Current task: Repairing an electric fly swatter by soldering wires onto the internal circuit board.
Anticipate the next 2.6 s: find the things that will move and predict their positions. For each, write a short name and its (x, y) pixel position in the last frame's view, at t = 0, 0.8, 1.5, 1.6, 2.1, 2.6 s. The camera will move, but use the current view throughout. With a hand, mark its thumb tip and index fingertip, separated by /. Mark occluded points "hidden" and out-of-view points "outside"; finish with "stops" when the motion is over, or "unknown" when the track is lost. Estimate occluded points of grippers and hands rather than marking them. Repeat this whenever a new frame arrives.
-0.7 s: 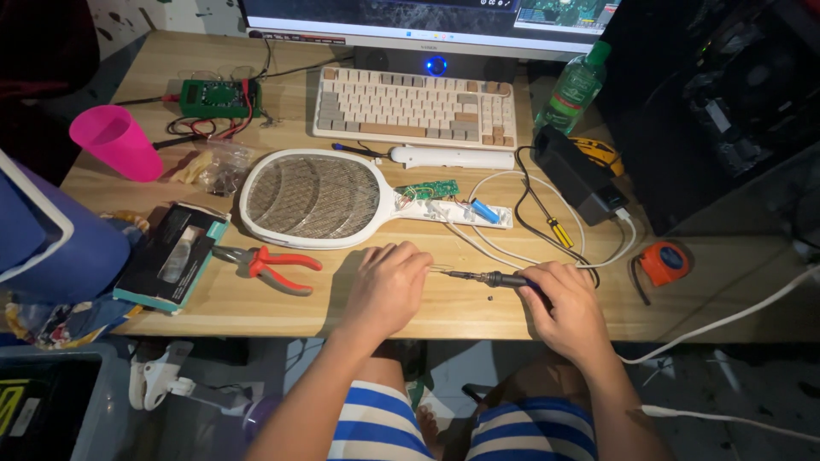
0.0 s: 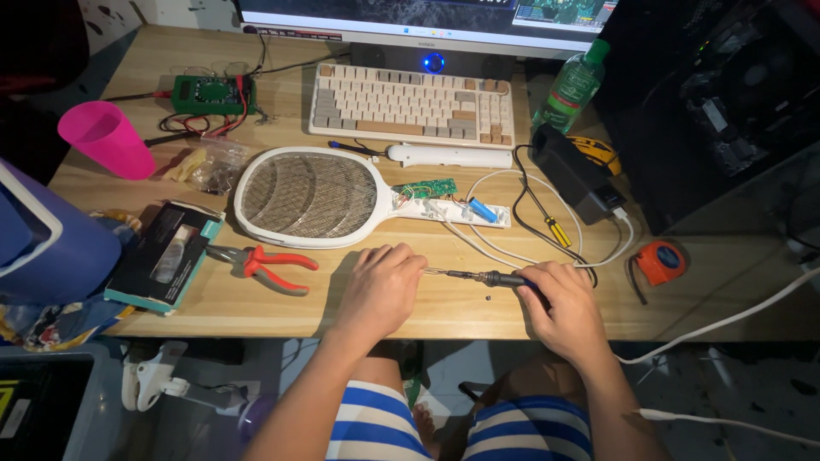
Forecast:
thin metal tweezers: (432, 270) (431, 270) (427, 270) (425, 272) (421, 285) (420, 284)
left hand: (421, 273)/(423, 268) (421, 274)/(424, 268) (418, 274)/(422, 265) (413, 279)/(419, 269) (410, 291)/(415, 283) (409, 288)/(413, 282)

